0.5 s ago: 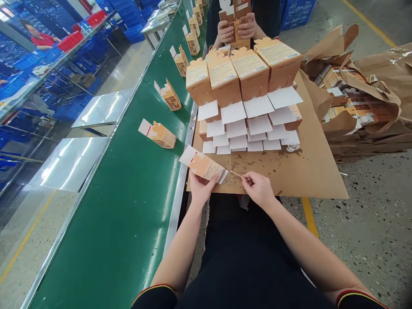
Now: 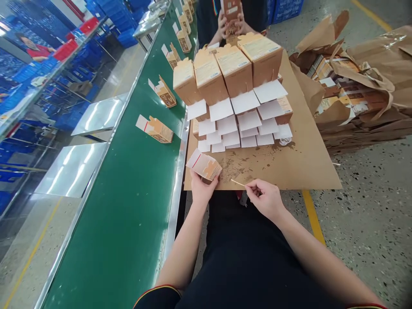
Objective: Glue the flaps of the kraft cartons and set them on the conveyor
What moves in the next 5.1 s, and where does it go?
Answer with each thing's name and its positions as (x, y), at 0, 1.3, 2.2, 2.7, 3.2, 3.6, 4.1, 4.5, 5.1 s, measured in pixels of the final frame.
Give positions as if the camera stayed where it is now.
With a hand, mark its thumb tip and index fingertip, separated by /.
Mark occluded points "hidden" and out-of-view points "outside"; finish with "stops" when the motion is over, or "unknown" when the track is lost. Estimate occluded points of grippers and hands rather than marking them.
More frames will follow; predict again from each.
cotton glue swab: (239, 183) (271, 174) (225, 182) (246, 176) (252, 178) (266, 175) (284, 170) (297, 174) (289, 141)
kraft carton: (206, 167) (133, 95) stops
kraft carton: (196, 129) hidden (191, 160) (206, 166) (148, 175) (147, 125) stops
kraft carton: (187, 83) (187, 83) (187, 83) (187, 83) (187, 83) (187, 83) (185, 85) (184, 84) (165, 143)
right hand: (246, 187)/(247, 195) (280, 178)/(277, 183) (231, 183)/(233, 189) (250, 179)/(251, 186) (256, 182)/(259, 189) (274, 179)/(274, 185) (289, 175)/(289, 179) (300, 178)/(302, 184) (294, 144)/(295, 149)

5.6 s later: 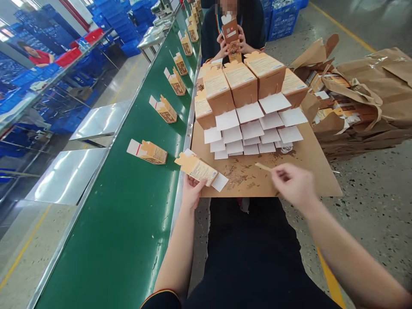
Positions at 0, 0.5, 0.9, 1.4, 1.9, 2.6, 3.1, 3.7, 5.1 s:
cotton glue swab: (264, 167) (229, 188) (243, 183) (247, 187) (247, 183) (272, 184) (296, 160) (294, 152) (254, 189)
kraft carton: (198, 169) (201, 169) (210, 175) (212, 175) (142, 192) (160, 130) stops
kraft carton: (204, 110) (204, 110) (204, 110) (204, 110) (204, 110) (204, 111) (175, 123) (207, 169) (221, 179)
left hand: (205, 179)/(195, 168) (208, 176)/(197, 167) (221, 186)/(206, 175) (220, 187)/(207, 176) (161, 194)/(139, 194) (195, 105)/(196, 114) (174, 133)/(176, 124) (213, 178)/(204, 170) (227, 191)/(210, 181)
right hand: (271, 172)/(269, 174) (237, 192)/(237, 198) (249, 187)/(250, 192) (252, 191)/(253, 197) (251, 185)/(253, 191) (280, 189)/(277, 194) (301, 165)/(301, 170) (296, 159)/(295, 161) (260, 193)/(261, 200)

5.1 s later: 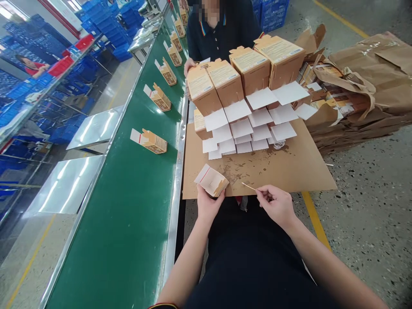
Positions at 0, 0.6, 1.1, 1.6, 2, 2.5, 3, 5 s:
cotton glue swab: (250, 187) (253, 179) (266, 180) (276, 160) (282, 146) (275, 157) (228, 193) (280, 174)
kraft carton: (211, 181) (152, 98) stops
kraft carton: (202, 124) (202, 124) (203, 123) (181, 135) (195, 176) (198, 172) (198, 170) (150, 148)
left hand: (223, 191)/(206, 182) (153, 198)/(131, 206) (199, 121)/(201, 126) (184, 140)/(187, 138) (200, 182)/(197, 172) (207, 178)/(198, 170) (211, 178)/(200, 171) unknown
right hand: (255, 191)/(257, 198) (259, 183)/(261, 187) (275, 186)/(273, 190) unknown

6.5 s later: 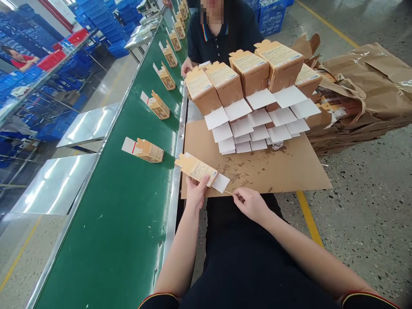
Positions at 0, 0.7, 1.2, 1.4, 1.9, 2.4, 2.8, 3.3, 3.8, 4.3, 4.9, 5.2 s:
cotton glue swab: (229, 192) (245, 180) (246, 181) (246, 181) (261, 178) (264, 177) (274, 180) (272, 179) (281, 183) (296, 170) (289, 167) (287, 149)
kraft carton: (198, 170) (211, 175) (213, 177) (213, 176) (125, 209) (114, 183) stops
kraft carton: hidden hidden (155, 141) (155, 141) (155, 141) (155, 141) (155, 141) (155, 141) (140, 132) (196, 185) (208, 182) (187, 203)
left hand: (208, 175)/(197, 170) (222, 187)/(206, 175) (224, 187)/(211, 174) (225, 186)/(213, 173) (161, 195)/(142, 198) (136, 209)/(107, 217) (154, 165)/(144, 157) (152, 153)/(149, 150) (150, 154)/(152, 153) (179, 210)/(184, 204) (205, 191)/(197, 182) (183, 212)/(178, 191)
right hand: (235, 195)/(235, 201) (251, 185)/(251, 190) (251, 184)/(252, 190) (251, 184)/(253, 189) (265, 183)/(268, 185) (266, 183)/(271, 185) (278, 186)/(281, 187) (276, 185)/(280, 187) (286, 190)/(290, 192) (299, 176)/(303, 180) (292, 172)/(293, 176) (292, 154)/(294, 158)

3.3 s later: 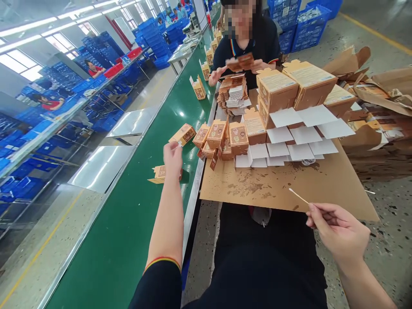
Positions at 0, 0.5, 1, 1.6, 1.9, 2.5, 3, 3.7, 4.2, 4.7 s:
cotton glue swab: (299, 197) (311, 203) (331, 192) (321, 187) (319, 167) (310, 163) (239, 202) (255, 192) (263, 195) (272, 190)
kraft carton: (202, 136) (180, 132) (212, 187) (225, 187) (202, 203) (209, 187) (213, 183) (221, 189) (223, 187) (162, 183)
left hand: (180, 152)/(177, 149) (178, 152)/(179, 152) (195, 209)/(201, 205) (222, 196)/(215, 185) (200, 211)/(197, 190) (218, 193)/(207, 182) (220, 188)/(207, 178) (232, 197)/(210, 185) (234, 195)/(213, 186) (174, 191)/(151, 191)
right hand: (304, 204)/(308, 208) (317, 212)/(321, 216) (334, 199)/(338, 205) (326, 193)/(326, 198) (325, 173)/(327, 178) (322, 165)/(317, 171) (247, 206)/(247, 213) (261, 196)/(261, 202) (270, 199)/(269, 206) (281, 196)/(280, 202)

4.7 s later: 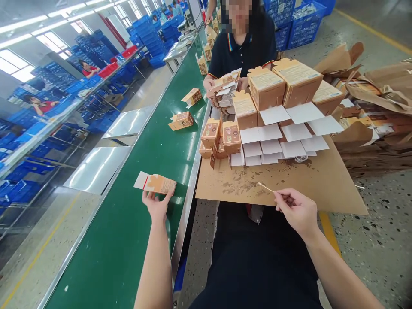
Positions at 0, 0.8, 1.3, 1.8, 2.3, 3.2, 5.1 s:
cotton glue swab: (267, 188) (294, 187) (313, 164) (303, 160) (246, 193) (247, 189) (314, 167)
kraft carton: (158, 184) (165, 165) stops
kraft carton: (210, 133) (198, 144) (185, 178) (185, 177) (201, 180) hidden (164, 168)
left hand: (171, 191)/(147, 192) (190, 168)/(189, 170) (185, 208)/(182, 200) (182, 185)/(182, 181) (214, 187)/(202, 177) unknown
right hand: (275, 193)/(274, 199) (303, 193)/(303, 198) (322, 171)/(321, 172) (307, 161)/(305, 167) (256, 198)/(253, 202) (254, 194)/(252, 199) (320, 173)/(319, 178)

